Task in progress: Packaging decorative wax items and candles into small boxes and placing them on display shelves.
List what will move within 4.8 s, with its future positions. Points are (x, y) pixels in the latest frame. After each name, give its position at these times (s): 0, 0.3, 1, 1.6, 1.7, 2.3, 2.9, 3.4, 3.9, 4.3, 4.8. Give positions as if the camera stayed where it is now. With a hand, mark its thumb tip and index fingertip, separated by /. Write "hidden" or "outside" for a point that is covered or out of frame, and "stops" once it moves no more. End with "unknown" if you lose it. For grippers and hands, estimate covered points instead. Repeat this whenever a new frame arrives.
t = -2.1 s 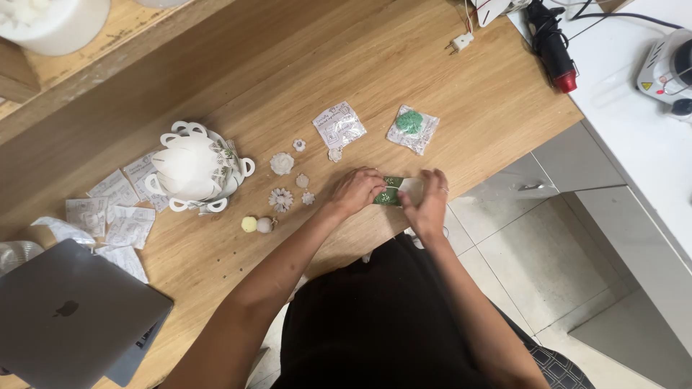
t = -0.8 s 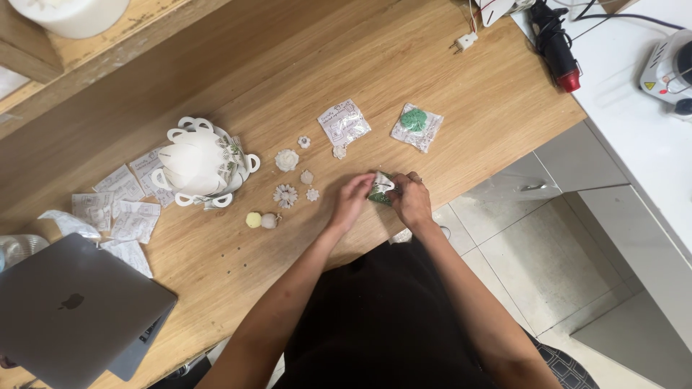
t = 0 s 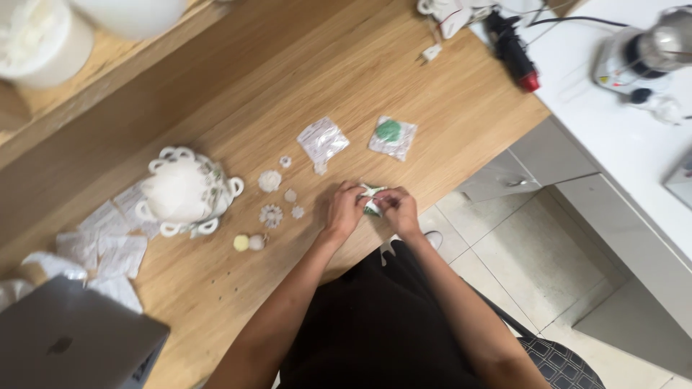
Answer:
green and white leaf-print gift box: (373, 200) (404, 215) outside outside outside hidden hidden hidden hidden hidden hidden
petal-flap leaf-print gift box: (177, 191) (177, 191) (177, 191) (177, 191) (177, 191) (177, 191) (150, 195) (106, 197) (306, 193) (277, 211) (198, 203)
bagged green flower candle: (391, 136) (391, 136) (391, 136) (391, 136) (391, 136) (391, 136) (391, 136) (391, 136) (391, 136) (362, 148) (295, 221)
left hand: (367, 199)/(364, 190) (396, 211)/(389, 190) (378, 233)/(378, 227) (367, 226)/(367, 219) (377, 219)/(379, 214) (181, 214)/(246, 205) (178, 217)/(168, 213) (103, 210)/(109, 214) (291, 231)/(307, 219) (286, 253)/(285, 229) (257, 196)/(265, 176)
right hand: (377, 202)/(377, 197) (417, 217)/(414, 213) outside outside outside (416, 233)/(432, 209) (431, 262)/(433, 260) (426, 278)/(428, 274) (379, 213)/(385, 210) (375, 155)/(374, 164) (314, 194)/(312, 199)

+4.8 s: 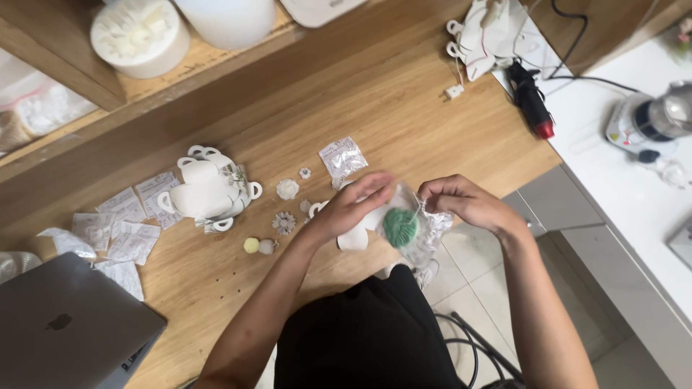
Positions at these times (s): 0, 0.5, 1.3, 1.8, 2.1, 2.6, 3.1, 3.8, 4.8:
petal-flap leaf-print gift box: (353, 225) (353, 225) (353, 225) (353, 225) (353, 225) (353, 225) (353, 225) (363, 197) (363, 190)
bagged green flower candle: (409, 227) (418, 207) (427, 214) (424, 200) (434, 210) (426, 215) (381, 227) (359, 204) hidden
left hand: (386, 193)/(391, 177) (404, 171)/(405, 141) (412, 230)/(415, 193) (411, 209)/(404, 186) (426, 220)/(421, 191) (419, 214)/(432, 199) (384, 226)/(387, 222) (354, 211)/(328, 191) (356, 204)/(357, 197)
right hand: (432, 208)/(428, 211) (453, 176)/(449, 167) (454, 194)/(448, 204) (449, 190)/(445, 176) (473, 178)/(460, 183) (446, 172)/(421, 176) (389, 231)/(383, 224) (362, 206)/(379, 184) (390, 199)/(398, 181)

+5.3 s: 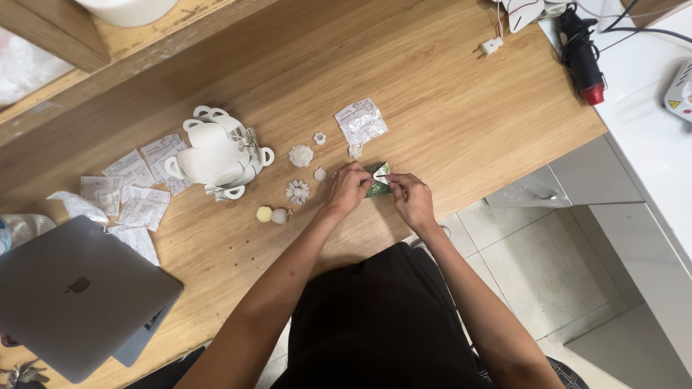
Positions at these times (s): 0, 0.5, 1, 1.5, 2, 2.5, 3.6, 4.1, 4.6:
petal-flap leaf-print gift box: (377, 179) (371, 183) (363, 180) (381, 179) (388, 183) (394, 185) outside outside outside
left hand: (370, 183)/(370, 184) (374, 193)/(382, 162) (335, 175)/(330, 156) (374, 187)/(379, 174) (383, 187)/(387, 177) (386, 185)/(388, 182) (400, 212)/(403, 199) unknown
right hand: (392, 184)/(388, 178) (380, 187)/(378, 178) (384, 183)/(383, 177) (393, 180)/(390, 173) (403, 182)/(398, 176) (397, 189)/(395, 180) outside outside outside

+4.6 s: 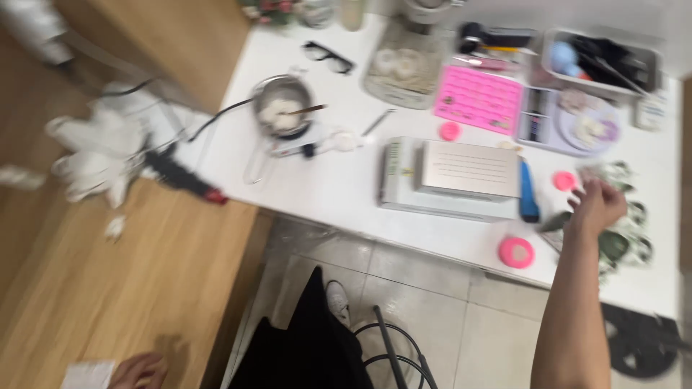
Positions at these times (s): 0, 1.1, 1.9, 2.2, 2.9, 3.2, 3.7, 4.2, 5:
clear bag with printed paper: (89, 376) (150, 259) (112, 377) (112, 381) outside outside outside (83, 378) (111, 346)
left hand: (162, 371)/(158, 360) outside (114, 377)/(118, 367) (113, 384)/(116, 376) outside outside outside (66, 383)/(87, 357) (48, 379)/(87, 334)
right hand: (589, 183)/(591, 186) (175, 246)/(175, 225) (129, 359)/(123, 350) (132, 369)/(129, 363) (95, 335)/(73, 328) (103, 337)/(74, 332) (56, 377)/(40, 361) (92, 364)/(69, 330) (63, 337)/(60, 345)

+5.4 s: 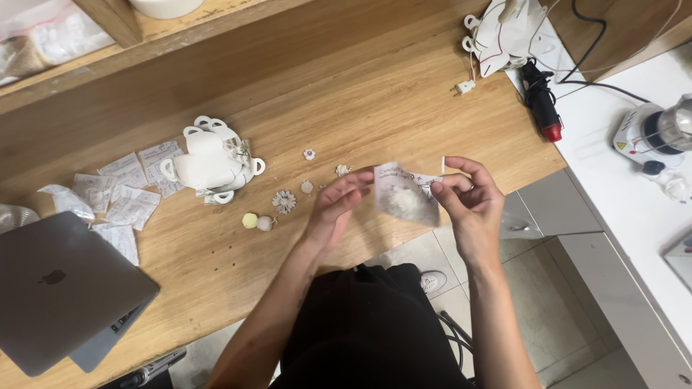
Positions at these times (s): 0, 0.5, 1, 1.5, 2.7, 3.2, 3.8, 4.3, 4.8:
clear bag with printed paper: (408, 194) (416, 195) (398, 187) (389, 222) (387, 212) (395, 190) (404, 175) (393, 195) (395, 201)
white rose wax candle: (404, 201) (386, 181) (360, 173) (327, 219) (337, 215) (346, 181) (361, 183) (373, 185) (371, 188)
left hand: (362, 194)/(373, 175) (381, 177)/(379, 159) (368, 173)/(371, 170) (379, 193)/(379, 188) (384, 209)/(382, 188) (364, 180)/(375, 177) (401, 206)/(397, 179) (378, 189)/(385, 186) (382, 200)/(392, 188)
right hand: (436, 185)/(446, 159) (436, 182)/(450, 150) (440, 182)/(436, 173) (407, 216)/(403, 194) (404, 205)/(403, 184) (417, 183)/(413, 179) (445, 169)/(428, 162) (420, 170)/(415, 176) (417, 167)/(408, 180)

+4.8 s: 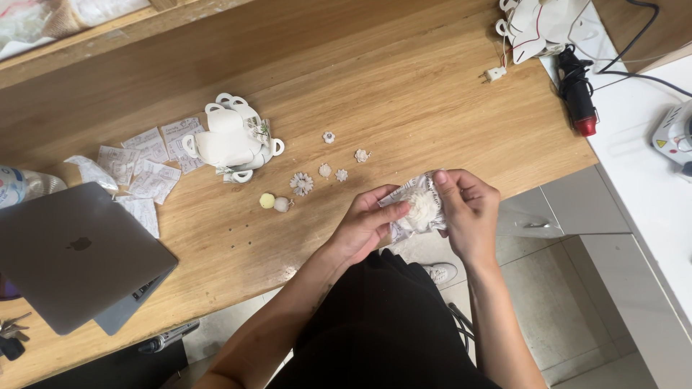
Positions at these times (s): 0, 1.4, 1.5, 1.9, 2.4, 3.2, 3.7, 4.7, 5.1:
clear bag with printed paper: (416, 206) (403, 194) (400, 198) (406, 192) (413, 190) (414, 189) (417, 192) (400, 200) (406, 195)
white rose wax candle: (419, 211) (402, 205) (400, 208) (408, 201) stops
left hand: (403, 206)/(412, 192) (385, 176)/(384, 154) (383, 177)/(374, 144) (390, 194)/(394, 168) (389, 187)/(391, 172) (392, 187)/(392, 176) (390, 185)/(394, 180) (381, 179)/(375, 164) (380, 195)/(385, 185)
right hand: (440, 172)/(430, 185) (428, 189)/(430, 174) (431, 186)/(438, 161) (430, 186)/(428, 162) (444, 188)/(448, 161) (436, 189)/(462, 158) (446, 191)/(460, 163) (427, 189)/(417, 187) (428, 186)/(417, 182)

